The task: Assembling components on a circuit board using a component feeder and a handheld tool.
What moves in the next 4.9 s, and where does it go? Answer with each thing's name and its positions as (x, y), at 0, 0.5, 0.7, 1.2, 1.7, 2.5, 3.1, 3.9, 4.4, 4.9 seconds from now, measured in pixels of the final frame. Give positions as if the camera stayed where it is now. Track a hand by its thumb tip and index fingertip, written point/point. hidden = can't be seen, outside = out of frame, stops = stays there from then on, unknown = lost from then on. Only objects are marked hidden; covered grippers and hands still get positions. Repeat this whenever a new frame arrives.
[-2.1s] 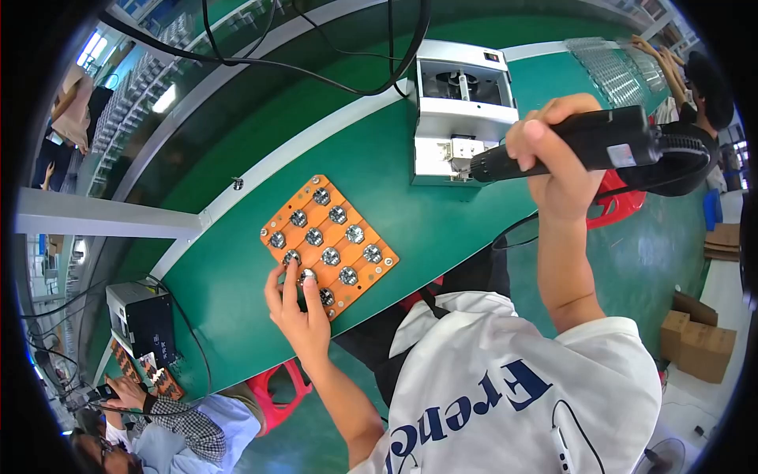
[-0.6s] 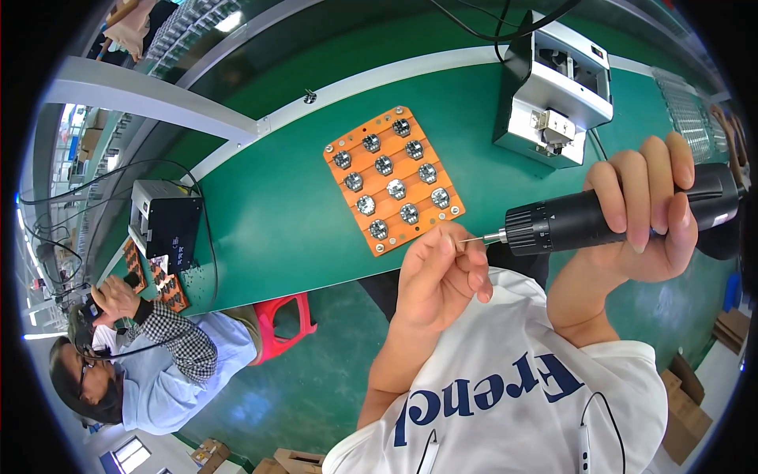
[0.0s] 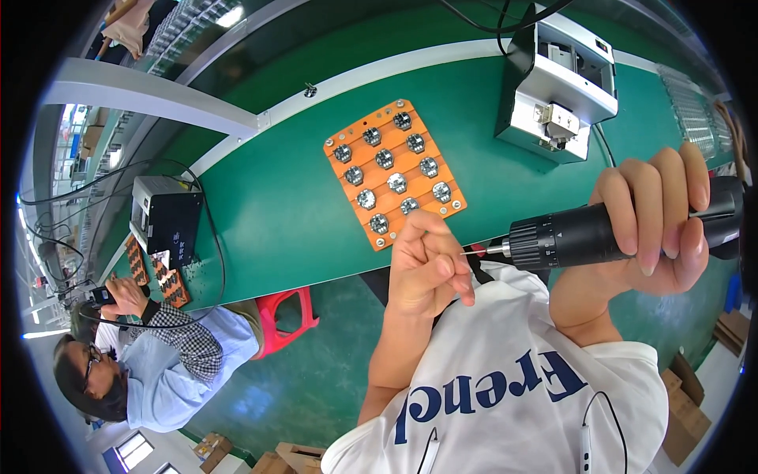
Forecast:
black electric screwdriver: (618, 229) (610, 235) (610, 238) (607, 246) (599, 249) (575, 274) (577, 299) (567, 311) (567, 328) (578, 337)
left hand: (439, 255)/(439, 242) (437, 268)/(437, 253) (439, 268)/(440, 257) (440, 271)/(441, 261) (452, 274)/(446, 262) (401, 224)/(408, 204) (403, 231)/(411, 213) (403, 234)/(408, 214) (395, 248)/(400, 221) (384, 268)/(394, 254)
right hand: (696, 244)/(701, 206) (689, 255)/(694, 210) (690, 258)/(695, 212) (688, 270)/(694, 218) (664, 280)/(676, 225) (622, 349)/(658, 306) (614, 374)/(652, 338) (595, 401)/(639, 359) (595, 424)/(633, 384) (606, 437)/(642, 395)

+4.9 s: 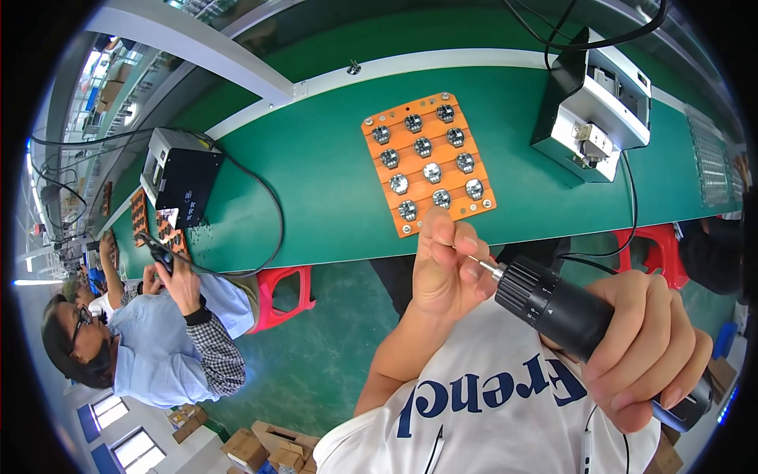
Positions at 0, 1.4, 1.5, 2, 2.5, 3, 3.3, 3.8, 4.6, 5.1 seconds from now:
black electric screwdriver: (604, 339) (506, 140) (496, 134) (464, 117) (439, 112) (380, 99) (394, 98) (547, 121) (681, 168) (679, 168)
left hand: (422, 252)/(435, 239) (423, 217)/(396, 168) (423, 215)/(395, 166) (425, 208)/(393, 168) (423, 208)/(394, 170) (426, 208)/(399, 167) (430, 213)/(396, 169) (430, 216)/(396, 169) (414, 203)/(385, 166) (411, 201)/(385, 166)
right hand: (623, 433)/(655, 396) (494, 128)/(508, 97) (461, 119)/(496, 91) (415, 114)/(431, 91) (381, 121)/(392, 96) (335, 130)/(347, 115) (340, 140)/(357, 123) (429, 123)/(465, 92) (665, 139)/(676, 138) (642, 140)/(662, 150)

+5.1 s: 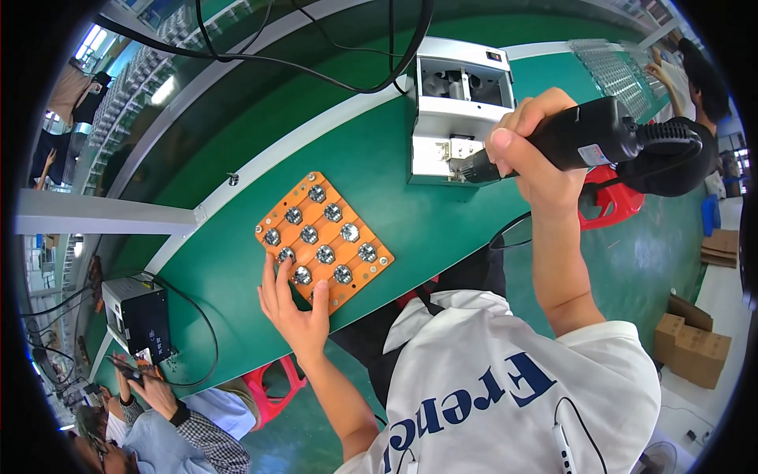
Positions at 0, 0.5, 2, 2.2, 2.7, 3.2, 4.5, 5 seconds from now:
black electric screwdriver: (553, 142) (554, 137) (415, 142) (281, 181) (237, 188) (225, 194) (561, 127) (549, 108)
left hand: (322, 282)/(288, 261) (323, 281)/(290, 261) (331, 273)/(295, 257) (332, 276)/(295, 259) (332, 276)/(295, 258) (333, 276)/(295, 257) (292, 255)/(275, 238) (290, 256)/(274, 238)
right hand: (495, 138)/(525, 134) (502, 130)/(526, 122) (383, 128)/(385, 96) (244, 194)/(241, 166) (210, 208)/(212, 191) (200, 223)/(205, 208) (538, 106)/(551, 90) (508, 98)/(524, 85)

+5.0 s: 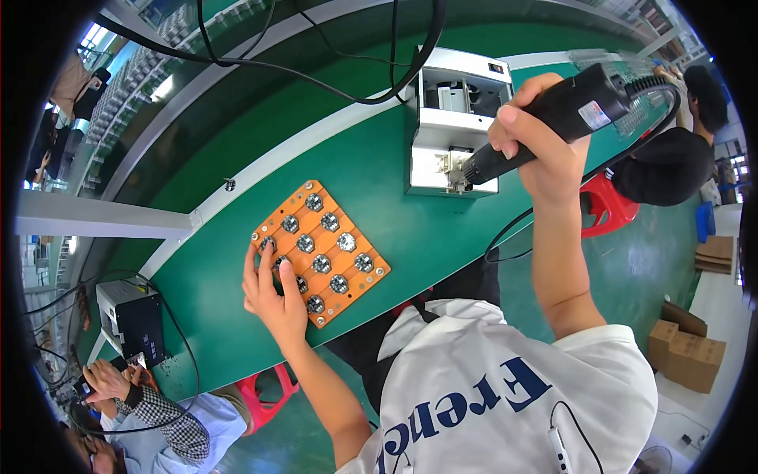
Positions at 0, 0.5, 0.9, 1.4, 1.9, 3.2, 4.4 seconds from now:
black electric screwdriver: (548, 123) (539, 121) (537, 120) (538, 116) (552, 141) (227, 197) (227, 204)
left hand: (285, 265)/(269, 247) (288, 263)/(270, 246) (287, 264)/(270, 246) (285, 264)/(270, 247) (284, 263)/(269, 246) (296, 261)/(277, 247) (305, 261)/(276, 246)
right hand: (508, 113)/(525, 100) (476, 117)/(499, 97) (497, 106)/(511, 88) (506, 100)/(515, 85) (507, 144)/(528, 127) (201, 229)/(204, 209) (205, 248)/(210, 230)

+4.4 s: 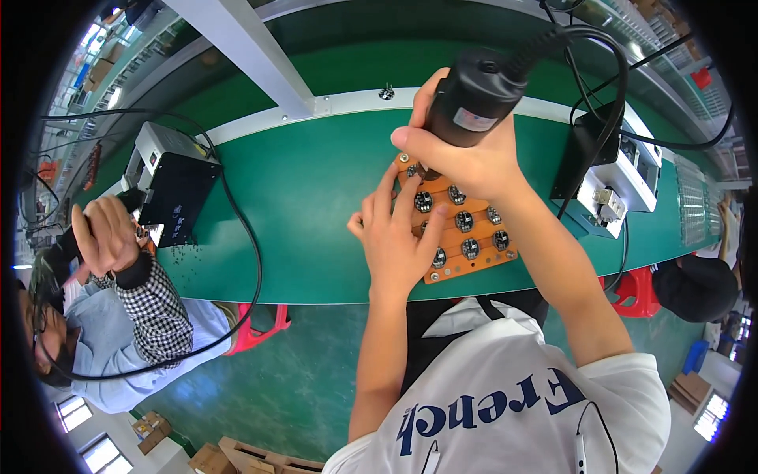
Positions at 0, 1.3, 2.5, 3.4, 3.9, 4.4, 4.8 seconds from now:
black electric screwdriver: (468, 110) (625, 257) (584, 273) stops
left hand: (442, 210)/(417, 179) (421, 199)/(415, 182) (426, 223)/(405, 187) (419, 223)/(401, 194) (418, 224)/(400, 196) unknown
right hand: (396, 135)/(419, 121) (641, 251)/(644, 235) (594, 274)/(595, 259) (599, 279)/(600, 264) stops

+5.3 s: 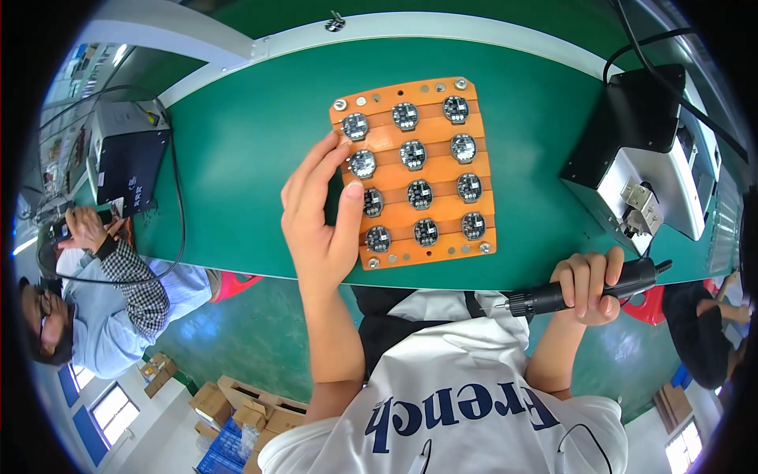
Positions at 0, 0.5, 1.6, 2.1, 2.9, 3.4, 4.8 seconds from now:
orange fixture tray with round circuit boards: (416, 174) (421, 171) outside outside stops
left hand: (359, 182)/(345, 150) (400, 241)/(363, 180) (439, 28)/outside (436, 73)/(435, 39) (441, 80)/(443, 42) unknown
right hand: (607, 305)/(615, 282) (601, 299)/(608, 276) (584, 291)/(593, 268) (585, 281)/(591, 261) (605, 269)/(600, 257) (605, 270)/(599, 262) (624, 273)/(613, 259)

